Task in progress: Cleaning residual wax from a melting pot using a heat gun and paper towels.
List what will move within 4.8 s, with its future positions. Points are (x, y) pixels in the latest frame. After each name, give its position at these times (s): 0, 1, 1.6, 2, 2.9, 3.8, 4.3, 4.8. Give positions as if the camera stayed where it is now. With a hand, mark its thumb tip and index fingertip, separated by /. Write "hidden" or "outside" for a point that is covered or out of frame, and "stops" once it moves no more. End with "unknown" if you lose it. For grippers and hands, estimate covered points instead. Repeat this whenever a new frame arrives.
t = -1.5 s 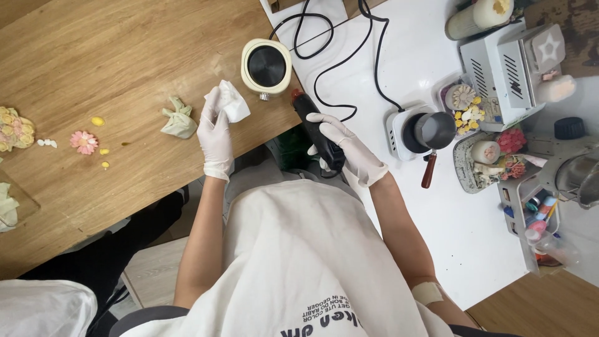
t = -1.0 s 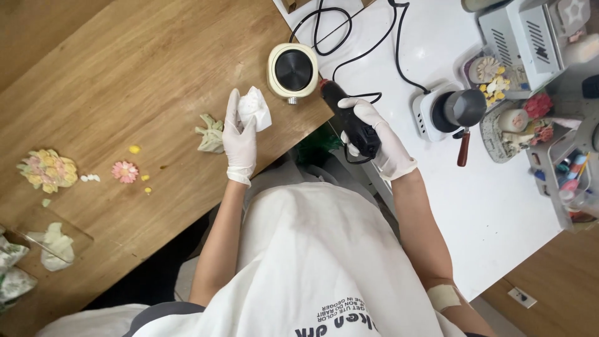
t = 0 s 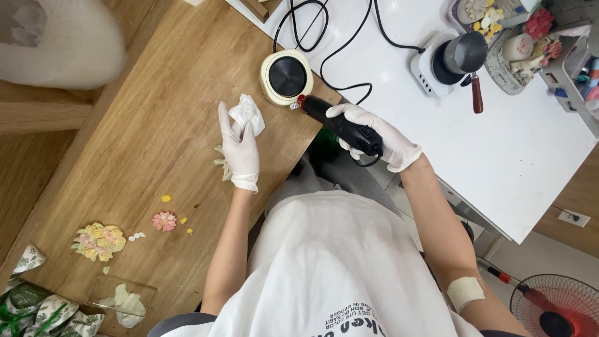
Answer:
black heat gun with red nozzle: (342, 124) (394, 99) (375, 103) (367, 108) (383, 101) (342, 107) (318, 112) (309, 111)
white folded paper towel: (247, 114) (304, 83) (266, 103) (272, 98) (289, 105) (239, 129) (251, 136) (253, 136)
left hand: (250, 124)/(222, 103) (308, 101)/(304, 75) (273, 121)/(270, 93) (276, 116)/(273, 88) (293, 123)/(294, 96) (249, 146)/(237, 119) (258, 153)/(244, 131) (261, 151)/(247, 129)
right hand: (352, 106)/(332, 109) (403, 82)/(381, 91) (384, 86)/(363, 96) (377, 90)/(354, 100) (394, 85)/(371, 92) (348, 92)/(328, 103) (318, 103)/(303, 112) (309, 102)/(295, 110)

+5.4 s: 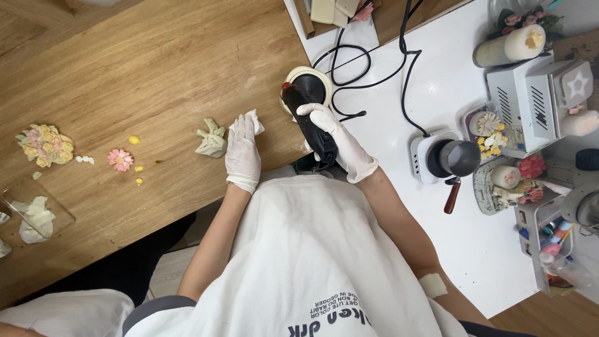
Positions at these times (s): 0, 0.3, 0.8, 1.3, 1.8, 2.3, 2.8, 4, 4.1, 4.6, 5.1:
black heat gun with red nozzle: (310, 124) (315, 115) (312, 114) (329, 109) (351, 98) (359, 140) (372, 161) (392, 162) stops
white folded paper towel: (249, 124) (250, 124) (251, 123) (253, 124) (255, 129) (259, 122) (285, 101) (315, 113) (309, 115) (284, 78) (326, 96)
left hand: (249, 142)/(246, 115) (249, 141)/(248, 114) (251, 142)/(250, 115) (250, 142)/(251, 115) (254, 146)/(255, 119) (258, 137)/(253, 111) (287, 117)/(292, 93) (308, 129)/(320, 108) (302, 130)/(313, 108) (283, 94)/(291, 67) (321, 115)/(333, 93)
right hand: (316, 112)/(300, 110) (321, 106)/(305, 103) (320, 104)/(303, 101) (342, 97)/(323, 94) (372, 87)/(354, 83) (379, 126)/(360, 126) (394, 152)/(372, 148) (418, 156)/(397, 149) (419, 157)/(396, 150) (411, 154)/(392, 149) (413, 156)/(394, 151)

